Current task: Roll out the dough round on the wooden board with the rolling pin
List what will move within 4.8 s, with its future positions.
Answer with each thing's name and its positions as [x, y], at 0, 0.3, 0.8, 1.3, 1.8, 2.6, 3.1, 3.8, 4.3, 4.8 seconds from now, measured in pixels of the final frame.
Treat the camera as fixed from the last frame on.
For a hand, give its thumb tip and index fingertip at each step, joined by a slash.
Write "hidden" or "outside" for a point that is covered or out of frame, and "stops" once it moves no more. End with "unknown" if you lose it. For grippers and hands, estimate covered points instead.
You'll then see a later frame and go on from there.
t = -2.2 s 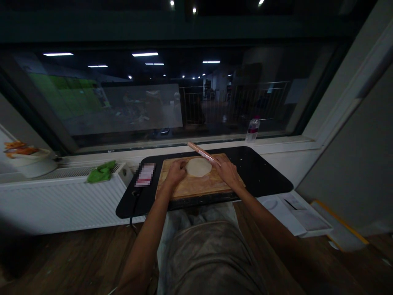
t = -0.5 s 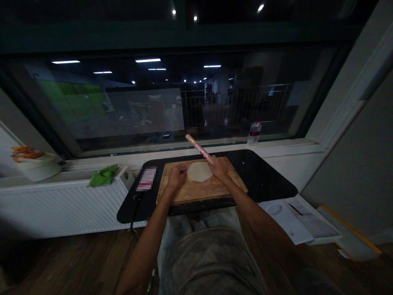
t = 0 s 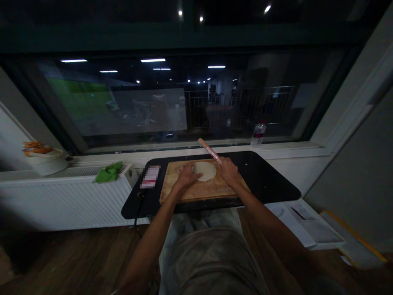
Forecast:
wooden rolling pin with red label: [217, 158] [223, 163] [222, 166] stops
flat dough round: [204, 171] [204, 171] [203, 172] [199, 170] [196, 171] [197, 179] stops
right hand: [215, 163]/[219, 161] [223, 167]/[225, 160] [223, 169]/[224, 161] [204, 163]/[204, 154] [197, 161]/[198, 160] [193, 166]/[192, 164] [192, 166]/[192, 167] stops

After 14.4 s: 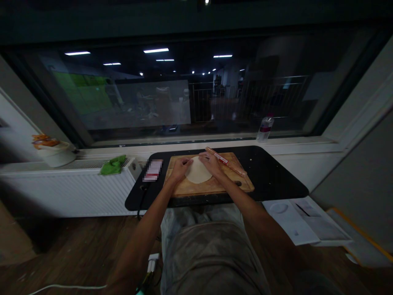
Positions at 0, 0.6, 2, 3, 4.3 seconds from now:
wooden rolling pin with red label: [225, 161] [225, 161] [213, 159] [205, 161] [203, 165]
left hand: [194, 159]/[193, 163] [195, 161]/[194, 162] [213, 174]/[212, 165] [194, 158]/[195, 157] [191, 162]/[192, 159]
right hand: [198, 157]/[197, 156] [202, 155]/[199, 157] [213, 160]/[209, 155] [207, 156]/[207, 154] [214, 155]/[214, 154]

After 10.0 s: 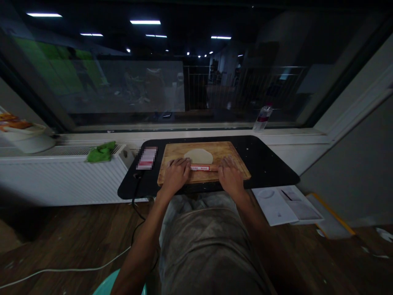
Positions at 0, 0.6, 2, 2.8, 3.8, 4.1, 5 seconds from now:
left hand: [189, 164]/[192, 162] [189, 164]/[191, 160] [191, 157]/[189, 154] [191, 158]/[190, 153] [192, 158]/[192, 160] stops
right hand: [221, 165]/[220, 159] [219, 164]/[219, 160] [215, 153]/[215, 152] [217, 156]/[217, 157] [218, 157]/[217, 158] [216, 153]/[214, 153] [216, 154]/[213, 154]

